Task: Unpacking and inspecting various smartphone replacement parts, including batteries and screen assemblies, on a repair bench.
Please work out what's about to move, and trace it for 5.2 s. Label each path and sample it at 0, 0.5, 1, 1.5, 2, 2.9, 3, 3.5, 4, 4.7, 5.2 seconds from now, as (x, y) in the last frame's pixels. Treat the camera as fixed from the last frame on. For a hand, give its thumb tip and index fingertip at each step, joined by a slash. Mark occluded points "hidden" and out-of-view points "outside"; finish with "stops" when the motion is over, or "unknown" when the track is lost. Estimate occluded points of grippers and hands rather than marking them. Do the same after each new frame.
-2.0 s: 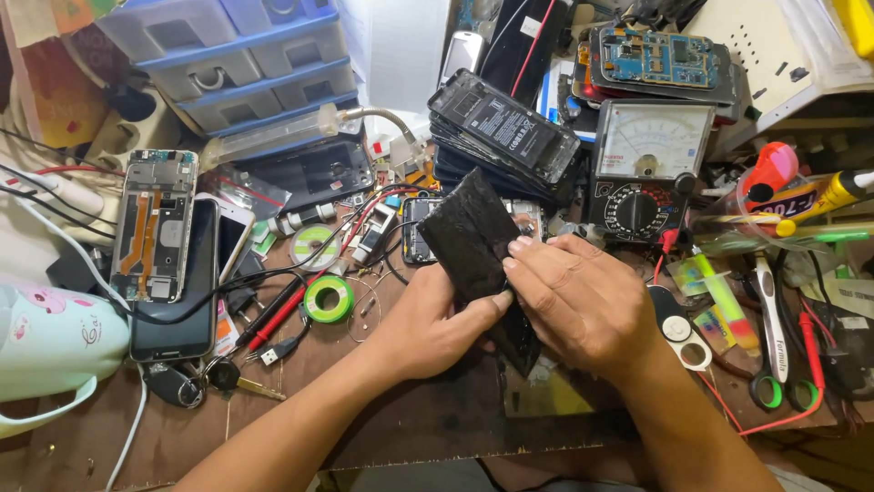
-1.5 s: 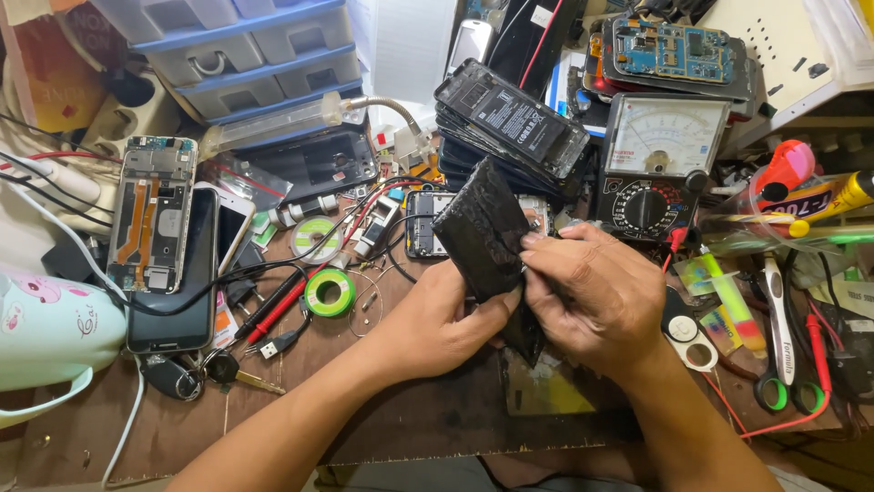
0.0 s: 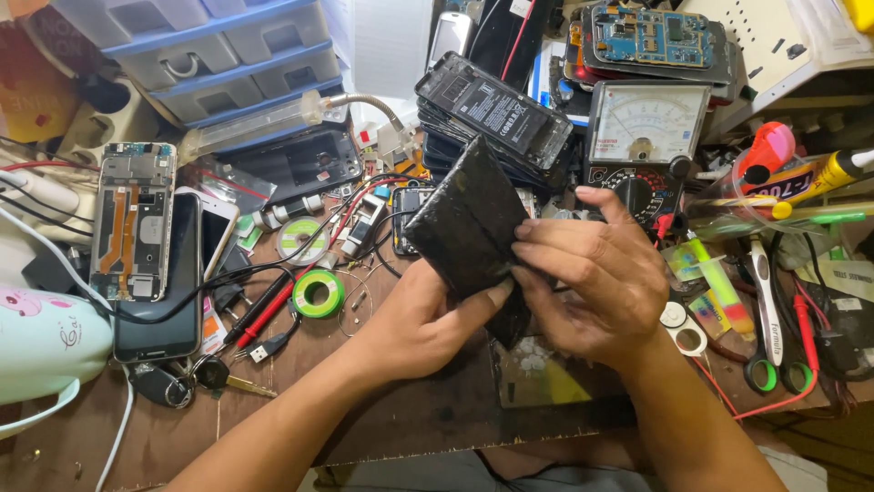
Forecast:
black bubble wrap: (471, 230) (381, 183) (374, 184) (430, 199) (455, 207) (462, 213) (460, 214) (459, 212) (462, 215) (459, 222) (460, 249)
metal tweezers: hidden (412, 321) (408, 340) (514, 223) (507, 248) (501, 253) (499, 253) (501, 254) (501, 256) (512, 260) (519, 272)
left hand: (504, 284)/(515, 274) (380, 208)/(407, 172) (315, 185)/(361, 143) (406, 212)/(426, 179) (485, 247)/(490, 218) (469, 259)/(478, 237) (477, 254)/(486, 226) (469, 257)/(476, 234) (476, 246)/(489, 236) (483, 255)/(489, 232) (459, 251)/(460, 232)
right hand: (519, 258)/(516, 254) (468, 293)/(472, 277) (430, 323)/(433, 313) (538, 237)/(528, 215) (517, 261)/(511, 242) (500, 261)/(492, 243) (501, 262)/(495, 247) (508, 263)/(497, 247) (506, 265)/(495, 249) (513, 274)/(498, 255) (521, 284)/(503, 263)

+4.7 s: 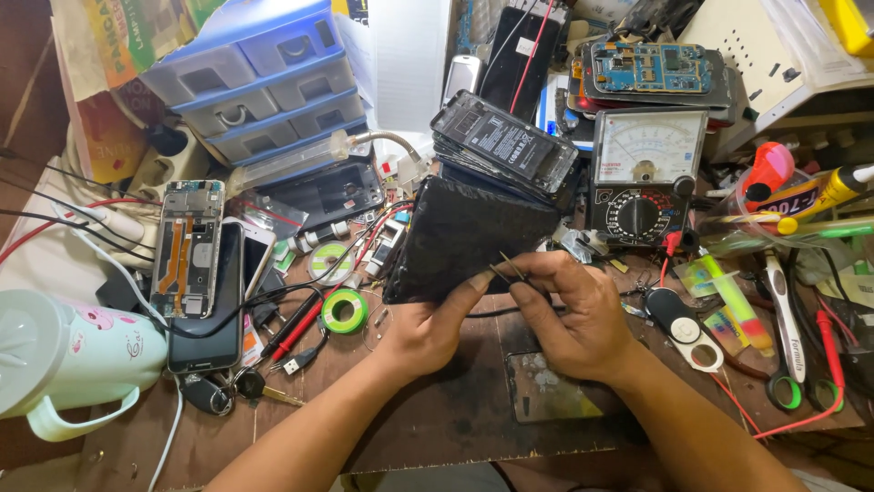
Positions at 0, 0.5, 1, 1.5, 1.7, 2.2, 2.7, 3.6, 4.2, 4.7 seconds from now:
black bubble wrap: (467, 239) (470, 264) (448, 227) (460, 239) (464, 241) (463, 252) (473, 268) (414, 209) (444, 254) (470, 325)
metal tweezers: (516, 273) (524, 284) (520, 270) (509, 272) (508, 272) (520, 282) (514, 300) (510, 304) hidden hidden
left hand: (490, 269)/(495, 248) (469, 266)/(470, 249) (482, 262)/(481, 236) (496, 271)/(501, 257) (495, 270)/(503, 259) (491, 282)/(498, 270) (469, 282)/(484, 222) (435, 242)/(430, 207) (412, 212)/(438, 185) (488, 274)/(506, 285)
right hand: (518, 286)/(504, 269) (525, 295)/(508, 276) (511, 275)/(501, 254) (509, 281)/(501, 263) (510, 281)/(502, 265) (520, 293)/(503, 274) (526, 306)/(504, 292) (502, 301)/(498, 300) (550, 300)/(547, 291) (488, 328)/(494, 297)

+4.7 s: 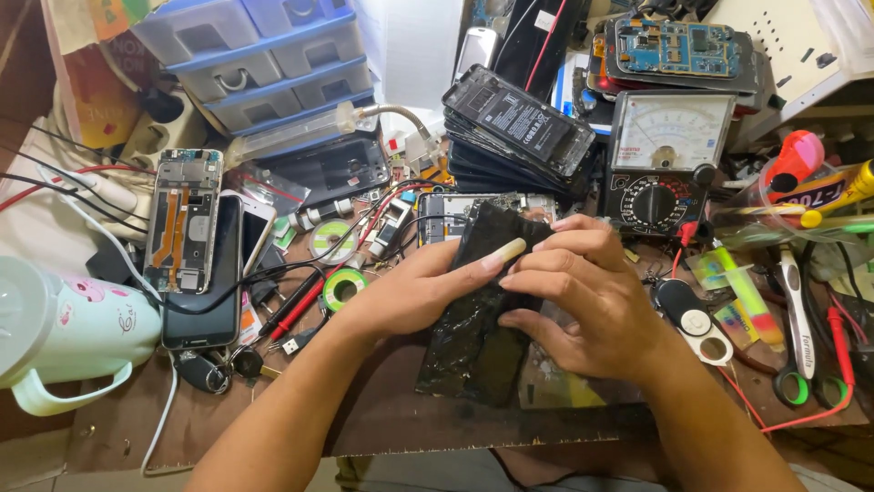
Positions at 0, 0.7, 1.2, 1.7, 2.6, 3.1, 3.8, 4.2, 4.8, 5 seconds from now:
black bubble wrap: (481, 312) (492, 275) (487, 258) (489, 273) (490, 208) (516, 230) (526, 324) (524, 215) (539, 223) (580, 213)
black Meetoo package: hidden hidden hidden hidden (512, 253) (563, 244) (548, 280) (518, 271) (528, 278) (534, 307)
left hand: (502, 259)/(518, 271) (490, 259)/(483, 228) (480, 227)/(473, 207) (486, 236)/(482, 224) (449, 207)/(458, 188) (471, 217)/(452, 232) (516, 271)/(524, 256) (476, 237)/(493, 238) (490, 246)/(506, 250) (474, 270)/(500, 264)
right hand: (499, 315)/(508, 284) (465, 325)/(507, 280) (482, 308)/(498, 257) (484, 327)/(513, 309) (512, 270)/(539, 194) (570, 231)/(549, 197) (560, 256)/(529, 232) (608, 316)/(578, 177) (616, 208)/(603, 198) (660, 186)/(649, 208)

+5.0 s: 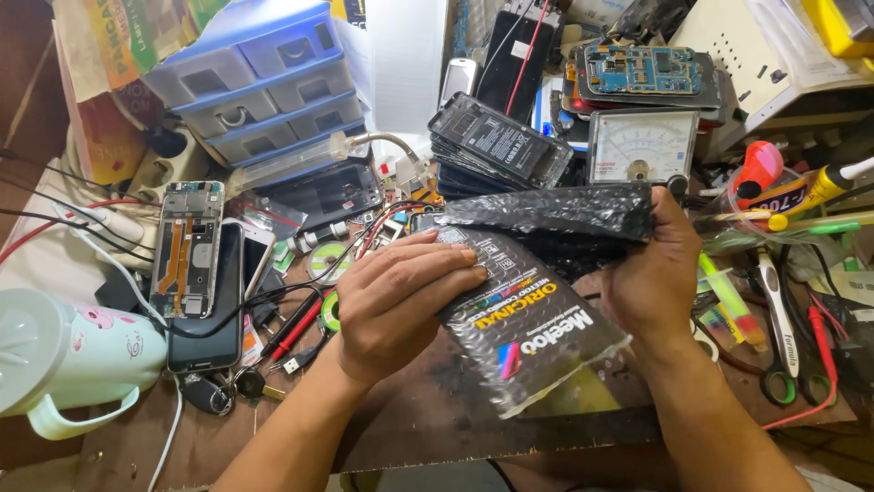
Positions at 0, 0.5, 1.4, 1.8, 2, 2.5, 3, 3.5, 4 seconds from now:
black bubble wrap: (560, 225) (547, 232) (494, 285) (537, 276) (530, 281) (521, 232) (527, 230) outside outside
black Meetoo package: (512, 314) (485, 290) (338, 184) (288, 181) (326, 191) (355, 181) (329, 174) (502, 274) (524, 292)
left hand: (456, 282)/(480, 276) (446, 290)/(454, 264) (324, 199)/(344, 204) (284, 207)/(306, 191) (301, 220)/(312, 204) (346, 205)/(352, 203) (332, 193)/(338, 190) (450, 275)/(461, 266) (464, 283)/(481, 271)
right hand: (632, 197)/(623, 219) (589, 283)/(567, 224) (539, 279)/(505, 269) (581, 257)/(564, 263) (575, 268)/(555, 271) (565, 258)/(554, 217) (540, 257)/(591, 255) outside outside

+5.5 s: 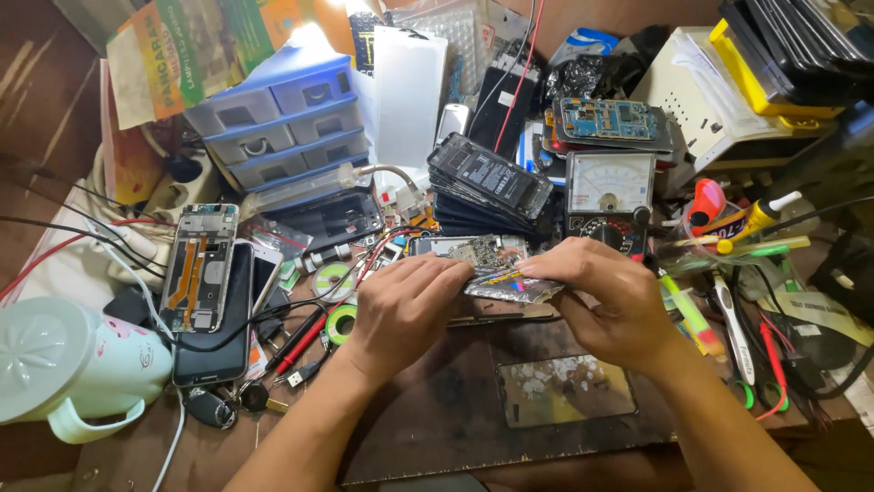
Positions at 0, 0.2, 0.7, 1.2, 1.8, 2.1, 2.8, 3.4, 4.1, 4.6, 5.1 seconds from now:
black Meetoo package: (498, 286) (509, 282) (496, 270) (501, 283) (498, 283) (496, 285) (539, 262) (486, 317) (498, 316) (502, 315) (505, 318)
left hand: (457, 277)/(468, 272) (486, 305)/(482, 274) (486, 300)/(451, 218) (514, 317)/(493, 239) (509, 317)/(493, 241) (505, 321)/(491, 243) (480, 279)/(498, 261) (418, 284)/(516, 266) (445, 322)/(532, 292) (452, 329)/(533, 293) (473, 343)/(525, 301)
right hand: (544, 282)/(527, 273) (547, 269)/(535, 267) (543, 289)/(547, 272) (516, 306)/(522, 287) (515, 303)/(521, 287) (517, 303)/(520, 288) (577, 236)/(582, 201) (511, 298)/(523, 256) (515, 338)/(546, 294) (519, 338)/(560, 298) (519, 342)/(556, 312)

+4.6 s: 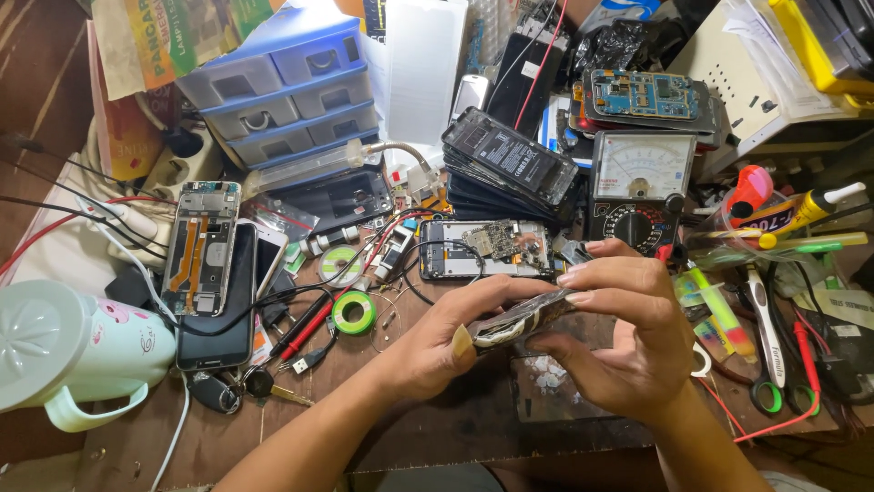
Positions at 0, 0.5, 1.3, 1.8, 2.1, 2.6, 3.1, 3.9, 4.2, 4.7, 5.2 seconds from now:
black Meetoo package: (519, 320) (522, 323) (515, 326) (511, 331) (509, 331) (505, 330) (502, 328) (486, 286) (484, 280) (474, 280) (447, 261)
replacement screen with Meetoo label: hidden hidden hidden hidden hidden hidden hidden hidden (533, 288) (547, 297) (567, 261)
left hand: (464, 342)/(553, 294) (487, 358)/(545, 303) (482, 353)/(549, 298) (478, 356)/(547, 307) (476, 356)/(543, 304) (477, 361)/(544, 305) (527, 409)/(531, 271) (525, 352)/(501, 245) (523, 342)/(493, 229) (532, 344)/(513, 246) (519, 310)/(491, 220)
right hand: (537, 344)/(586, 304) (537, 348)/(581, 318) (531, 338)/(543, 329) (532, 342)/(529, 345) (528, 350)/(526, 341) (525, 369)/(523, 337) (545, 345)/(549, 339) (609, 306)/(603, 314) (542, 312)/(540, 303) (519, 309)/(502, 288) (608, 267)/(609, 265)

